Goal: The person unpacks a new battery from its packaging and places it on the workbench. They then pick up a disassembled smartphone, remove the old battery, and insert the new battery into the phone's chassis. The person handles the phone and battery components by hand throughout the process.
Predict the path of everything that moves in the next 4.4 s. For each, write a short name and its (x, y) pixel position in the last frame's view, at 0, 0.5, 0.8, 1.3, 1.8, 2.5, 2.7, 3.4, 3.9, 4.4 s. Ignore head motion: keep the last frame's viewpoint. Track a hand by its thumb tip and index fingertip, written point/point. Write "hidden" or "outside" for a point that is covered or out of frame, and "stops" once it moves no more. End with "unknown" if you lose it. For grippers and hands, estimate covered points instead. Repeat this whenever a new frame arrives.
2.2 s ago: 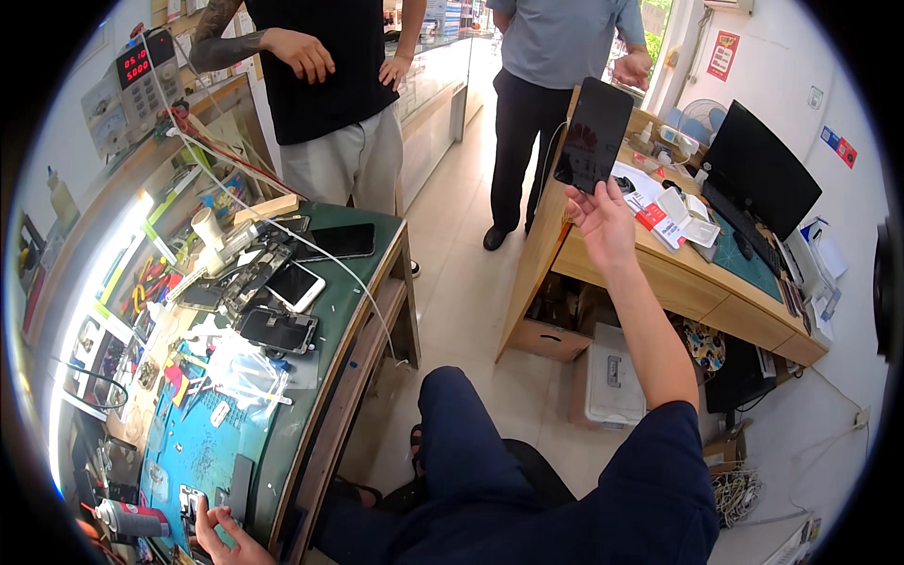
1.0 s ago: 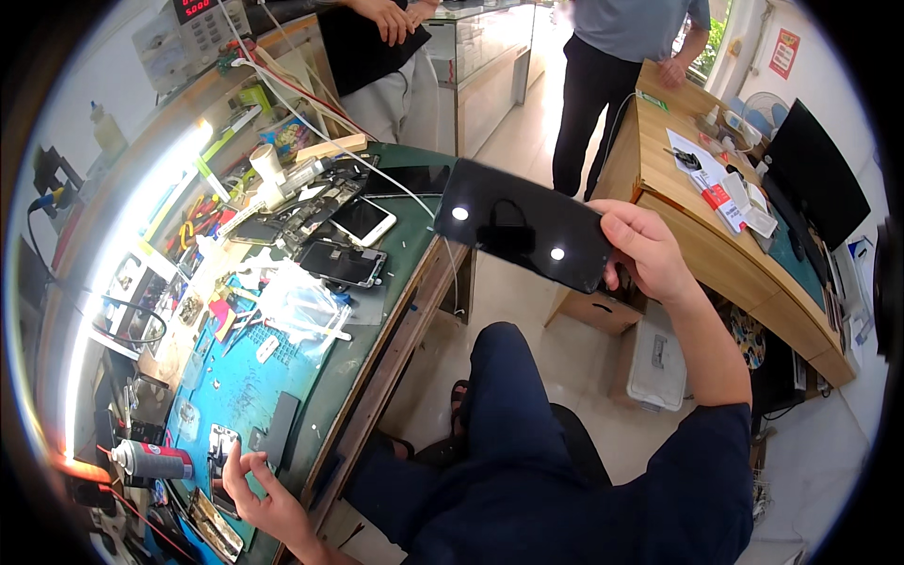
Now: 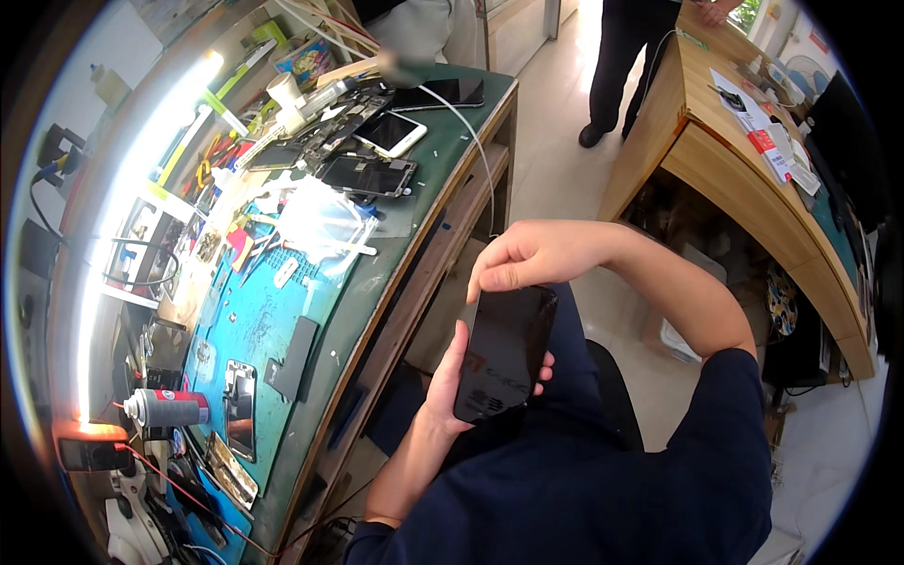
blue smartphone with cracked screen: (506, 353) (496, 337) (489, 334) (479, 330) (483, 324) (494, 306) (496, 303) (703, 128) (720, 151) (698, 145)
left hand: (450, 316)/(534, 325) (439, 314)/(512, 309) (445, 315)/(500, 303) (425, 314)/(492, 304) (427, 313)/(491, 305) (447, 291)/(510, 281) (448, 290)/(516, 280) (462, 383)/(461, 355) (441, 406)/(439, 385) (439, 402)/(438, 384)
right hand: (483, 283)/(479, 301) (497, 237)/(486, 257) (508, 225)/(492, 245) (539, 283)/(529, 290) (545, 281)/(534, 285) (547, 319)/(514, 333) (538, 323)/(513, 322) (722, 161)/(707, 153) (708, 183)/(685, 172) (693, 183)/(665, 184)

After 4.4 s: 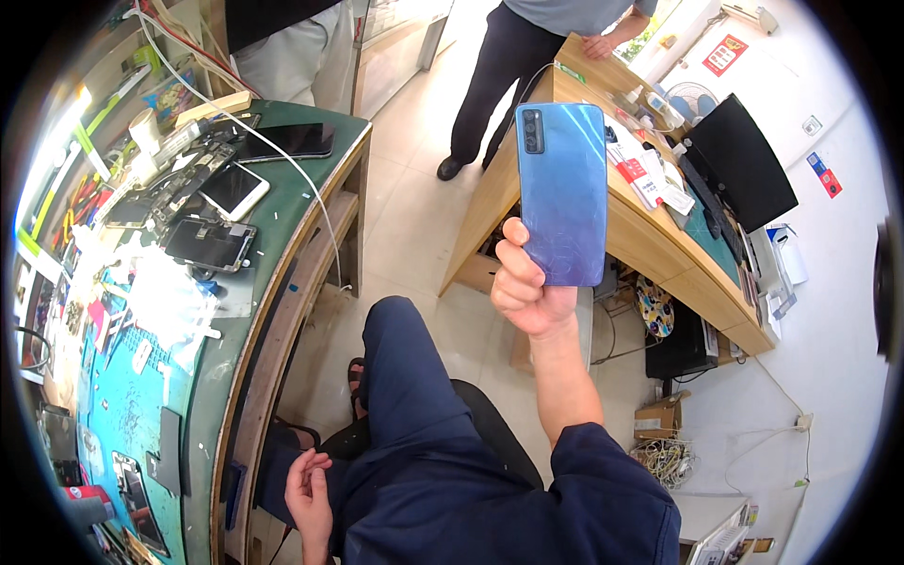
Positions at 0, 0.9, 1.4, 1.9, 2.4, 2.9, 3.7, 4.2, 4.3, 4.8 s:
blue smartphone with cracked screen: (562, 195) (343, 345) (316, 378) (320, 381) (326, 386) (327, 384) stops
left hand: (317, 468)/(312, 449) (291, 416)/(327, 348) (254, 391)/(325, 343) (252, 398)/(323, 351) (254, 401)/(331, 353) (257, 392)/(332, 351) (253, 380)/(334, 340) stops
right hand: (554, 234)/(522, 239) (412, 343)/(397, 337) (386, 398)/(383, 380) (372, 416)/(364, 368) (374, 412)/(374, 350) (380, 407)/(367, 355) unknown

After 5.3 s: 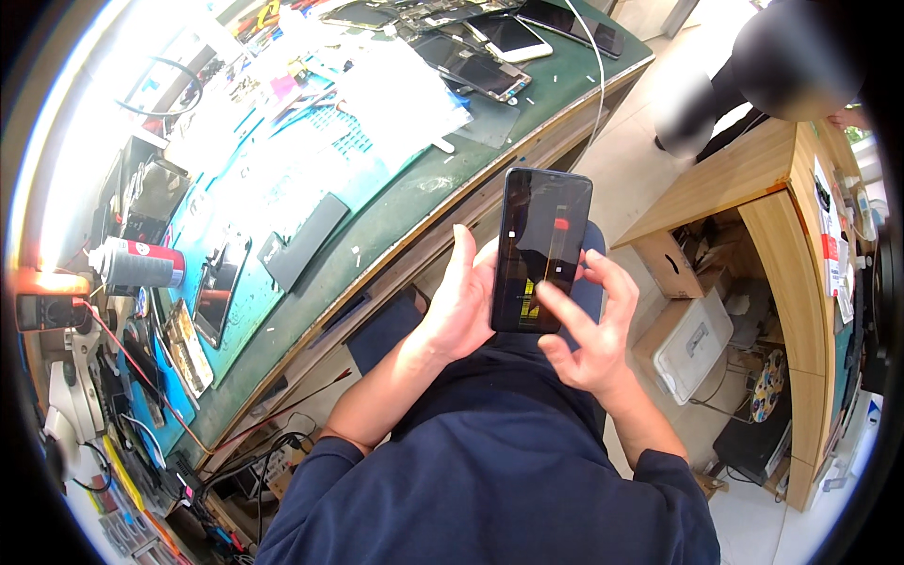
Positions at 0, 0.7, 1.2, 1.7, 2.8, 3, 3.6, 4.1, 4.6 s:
blue smartphone with cracked screen: (556, 257) (576, 268) (556, 275) (551, 238) (367, 188) stops
clear plastic bag: (405, 96) (405, 96) (405, 96) (405, 96) (405, 96) (403, 96) (428, 53) stops
right hand: (537, 334)/(548, 288) (544, 348)/(561, 261) (609, 306)/(536, 288) (595, 289)/(565, 253) (485, 174)/(464, 146) (476, 140)/(459, 114) (527, 77)/(496, 58) (447, 265)/(431, 224) (440, 259)/(420, 231)

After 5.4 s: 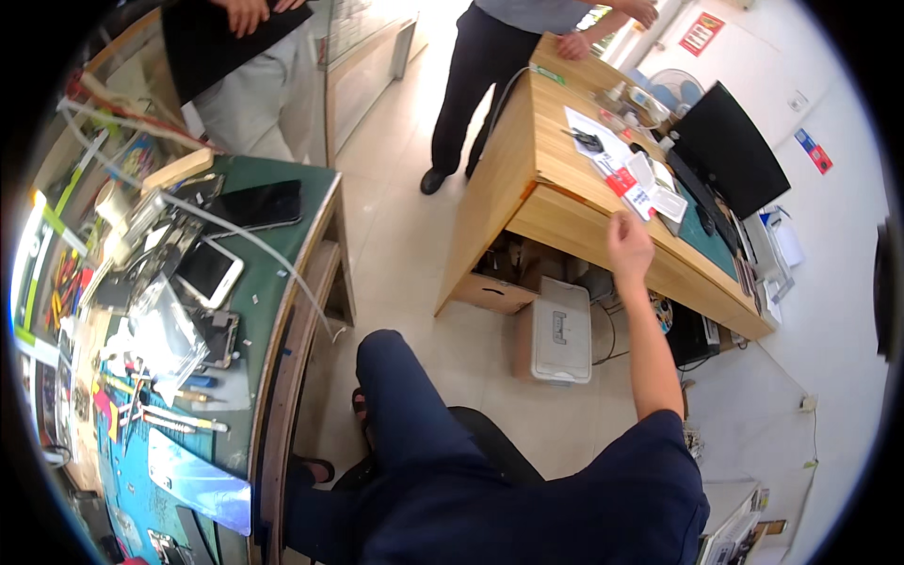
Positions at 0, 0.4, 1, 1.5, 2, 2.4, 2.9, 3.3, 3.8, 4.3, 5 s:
blue smartphone with cracked screen: (198, 482) (198, 482) (192, 472) (199, 543) (213, 502) (255, 517) (328, 458) (391, 442) (449, 406) (452, 392) (422, 373)
left hand: outside outside (257, 487)/(225, 468) (231, 563)/(190, 543) outside/(220, 525) (212, 529)/(229, 476) (272, 460)/(324, 423) (341, 434)/(396, 410) (412, 383)/(470, 383) (425, 362)/(469, 376) (385, 347)/(443, 362)
right hand: (617, 221)/(618, 219) (670, 230)/(683, 228) (614, 241)/(629, 228) (252, 496)/(237, 493) (225, 488)/(203, 460) (271, 515)/(265, 497) (468, 415)/(455, 420) (556, 449)/(540, 441) (701, 346)/(696, 338) (712, 238)/(725, 239) (605, 230)/(620, 208)

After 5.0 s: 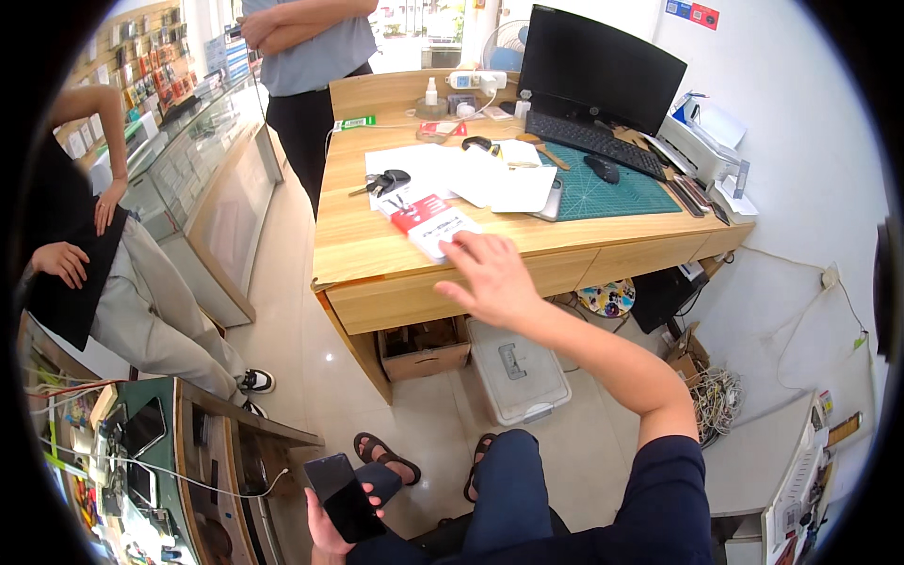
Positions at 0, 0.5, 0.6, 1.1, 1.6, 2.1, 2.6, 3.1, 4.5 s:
blue smartphone with cracked screen: (345, 497) (345, 507) (357, 519) outside hidden hidden hidden hidden hidden
flat red and white package: (429, 225) (401, 261) stops
left hand: (301, 487)/(358, 482) (296, 495)/(358, 476) (310, 497)/(380, 477) outside unknown
right hand: (442, 284)/(452, 244) (481, 366)/(474, 337) (492, 433)/(489, 404) outside outside outside outside outside unknown

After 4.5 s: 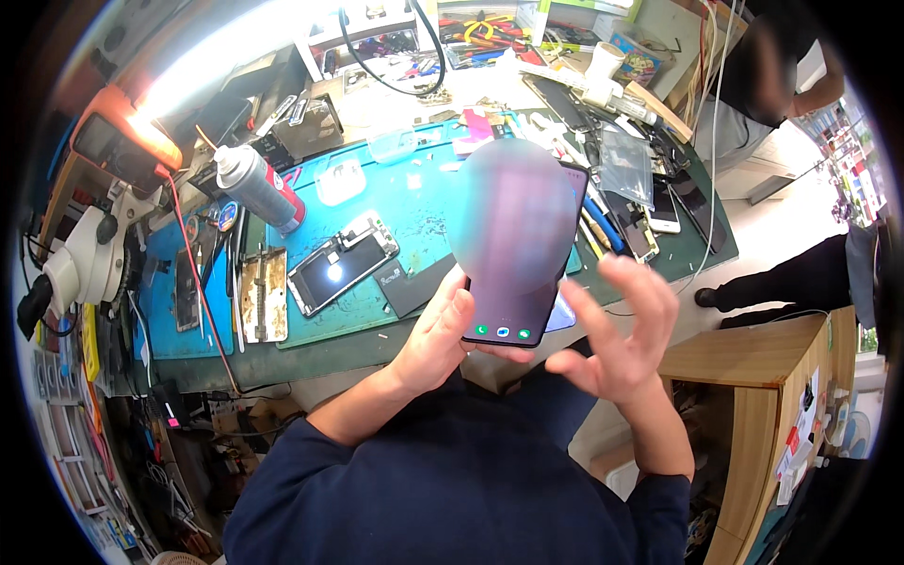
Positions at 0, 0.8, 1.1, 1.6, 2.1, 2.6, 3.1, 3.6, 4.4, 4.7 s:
blue smartphone with cracked screen: (561, 308) (561, 308) (561, 308) (561, 308) (561, 308) (642, 250) (797, 413) (814, 393) hidden hidden
black smartphone with working screen: (524, 251) (545, 269) (546, 274) (541, 268) (434, 211) (397, 231) (407, 245) (407, 250) (180, 320) (182, 290)
left hand: (460, 284)/(504, 249) (459, 298)/(529, 271) (461, 301)/(530, 270) (512, 339)/(523, 266) (411, 277)/(429, 214) (335, 289)/(396, 233) (321, 298)/(383, 242) (326, 304)/(387, 240) (143, 360)/(176, 319) (136, 312)/(167, 297)
right hand: (540, 363)/(569, 282) (558, 333)/(592, 245) (569, 341)/(597, 263) (574, 336)/(604, 254) (524, 338)/(552, 279) (673, 293)/(680, 281) (788, 429)/(788, 425) (818, 406)/(817, 399) (728, 305)/(739, 290) (646, 322)/(654, 297)

